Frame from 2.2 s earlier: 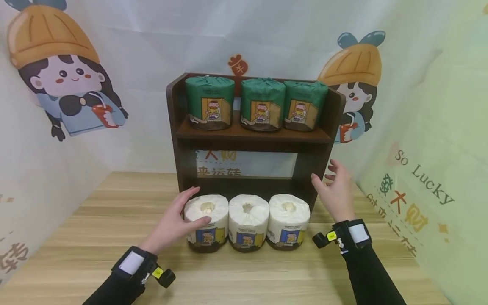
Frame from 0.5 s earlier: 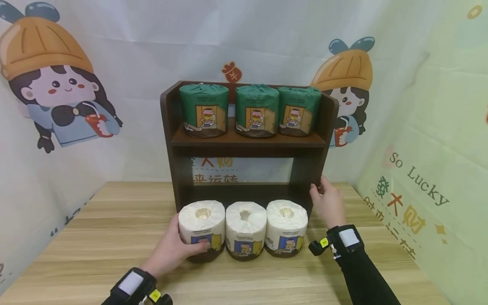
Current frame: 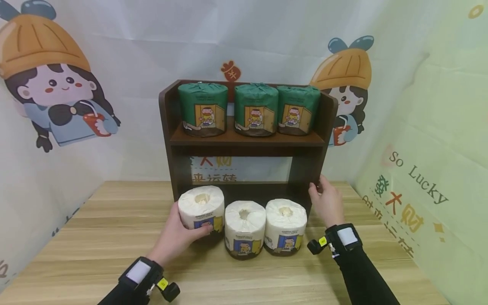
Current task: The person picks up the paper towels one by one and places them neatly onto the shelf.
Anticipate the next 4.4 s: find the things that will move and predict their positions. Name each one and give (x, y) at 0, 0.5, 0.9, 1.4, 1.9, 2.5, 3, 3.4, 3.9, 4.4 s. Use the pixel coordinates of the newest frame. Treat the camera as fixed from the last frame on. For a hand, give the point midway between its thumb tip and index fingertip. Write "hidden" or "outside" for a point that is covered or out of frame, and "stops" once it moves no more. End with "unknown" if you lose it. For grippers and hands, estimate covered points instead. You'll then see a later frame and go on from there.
white wrapped paper roll: (202, 213) (207, 209) (207, 210) (207, 209) (204, 204) (204, 195) stops
left hand: (198, 208) (203, 204) (201, 208) (202, 207) (204, 220) (205, 211) (219, 205) (232, 207) (235, 216) (236, 220)

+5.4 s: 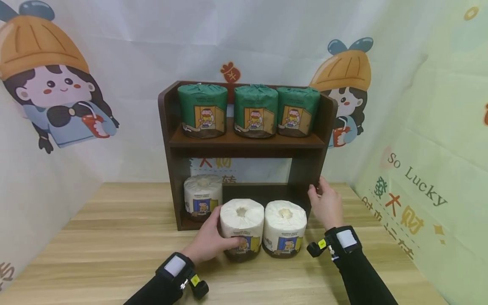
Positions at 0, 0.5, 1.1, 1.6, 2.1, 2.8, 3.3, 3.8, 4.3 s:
white wrapped paper roll: (242, 228) (241, 217) (242, 210) (241, 203) (240, 196) stops
left hand: (233, 216) (233, 207) (230, 203) (236, 215) (238, 210) (262, 212) (270, 220) stops

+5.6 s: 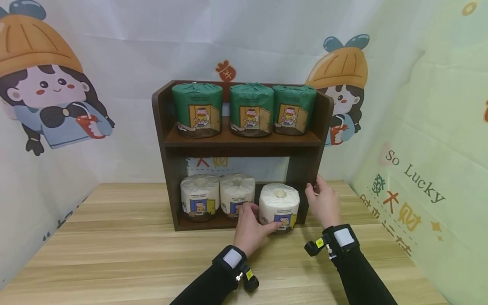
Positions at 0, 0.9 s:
left hand: (262, 211) (274, 214)

